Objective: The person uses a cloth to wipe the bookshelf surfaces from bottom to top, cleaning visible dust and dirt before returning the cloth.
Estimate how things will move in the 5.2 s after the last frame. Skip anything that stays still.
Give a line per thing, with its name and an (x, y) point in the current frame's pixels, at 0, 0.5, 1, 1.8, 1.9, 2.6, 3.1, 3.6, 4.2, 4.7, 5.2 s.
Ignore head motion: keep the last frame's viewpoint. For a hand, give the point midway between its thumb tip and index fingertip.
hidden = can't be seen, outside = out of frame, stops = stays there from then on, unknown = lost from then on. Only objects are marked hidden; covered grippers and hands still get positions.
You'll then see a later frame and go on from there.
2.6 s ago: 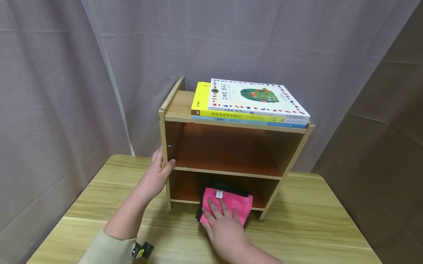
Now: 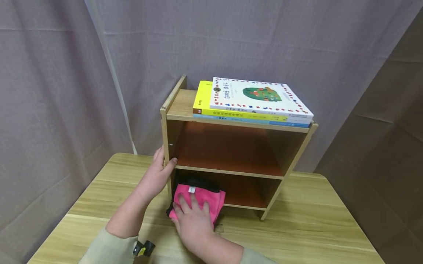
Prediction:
pink and black cloth: (197, 202) (196, 202) (196, 201) (197, 199) (197, 199) (191, 203) (190, 205) (189, 206) (190, 210) (190, 211) (195, 210)
right hand: (180, 211) (182, 211) (188, 209) (189, 208) (189, 208) (180, 211) (178, 212) (179, 215) (180, 222) (181, 223) unknown

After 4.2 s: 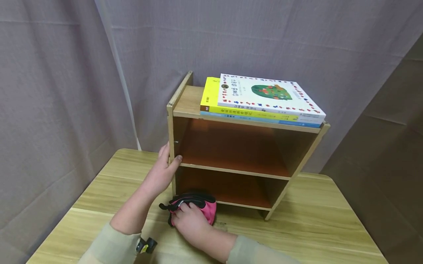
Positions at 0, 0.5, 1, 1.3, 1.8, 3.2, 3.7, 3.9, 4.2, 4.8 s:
pink and black cloth: (194, 208) (194, 209) (199, 209) (203, 208) (219, 199) (221, 197) (226, 197) (234, 193) (247, 191) (262, 192)

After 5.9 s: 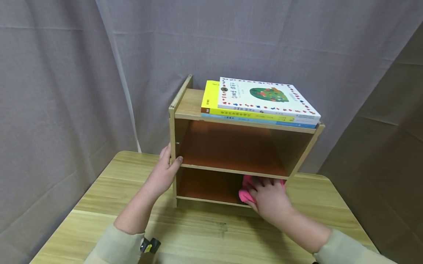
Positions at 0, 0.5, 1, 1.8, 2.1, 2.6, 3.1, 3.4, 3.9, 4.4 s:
pink and black cloth: (260, 189) (256, 189) (254, 190) (248, 191) (246, 190) (239, 191) (233, 191) (231, 190) (226, 190) (218, 189)
right hand: (252, 193) (247, 190) (243, 195) (237, 196) (234, 196) (227, 196) (222, 196) (220, 196) (214, 195) (206, 194)

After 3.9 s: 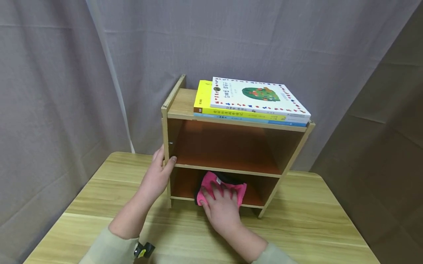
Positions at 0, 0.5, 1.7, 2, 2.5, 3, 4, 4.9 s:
pink and black cloth: (220, 189) (212, 188) (202, 188) (200, 188) (198, 187) (197, 187) (197, 185) (197, 180)
left hand: (181, 147) (178, 155) (172, 116) (176, 107) (178, 105) stops
right hand: (209, 195) (201, 194) (190, 191) (188, 191) (186, 191) (186, 191) (189, 192) (195, 175)

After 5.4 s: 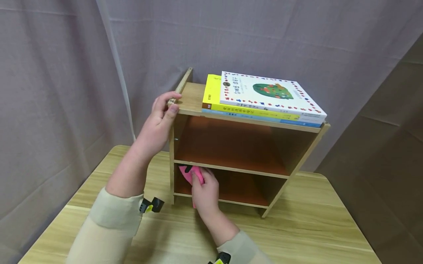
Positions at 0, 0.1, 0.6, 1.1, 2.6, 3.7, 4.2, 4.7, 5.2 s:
pink and black cloth: (195, 180) (193, 181) (187, 184) (182, 185) (192, 184) (193, 185) (201, 188) (213, 192) (226, 196)
right hand: (199, 175) (198, 174) (189, 173) (183, 171) (191, 190) (189, 194) (200, 197) (213, 201) (226, 203)

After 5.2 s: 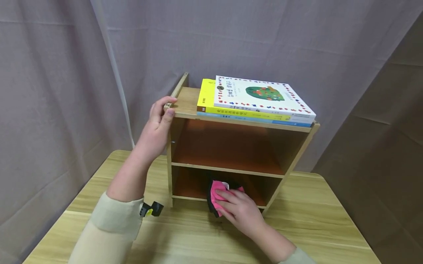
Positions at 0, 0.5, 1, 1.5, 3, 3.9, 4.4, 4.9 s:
pink and black cloth: (223, 197) (240, 200) (260, 200) (289, 198) (286, 188) (280, 192) (276, 196) (274, 202)
right hand: (223, 204) (239, 208) (263, 214) (294, 216) (288, 185) (280, 189) (277, 194) (275, 199)

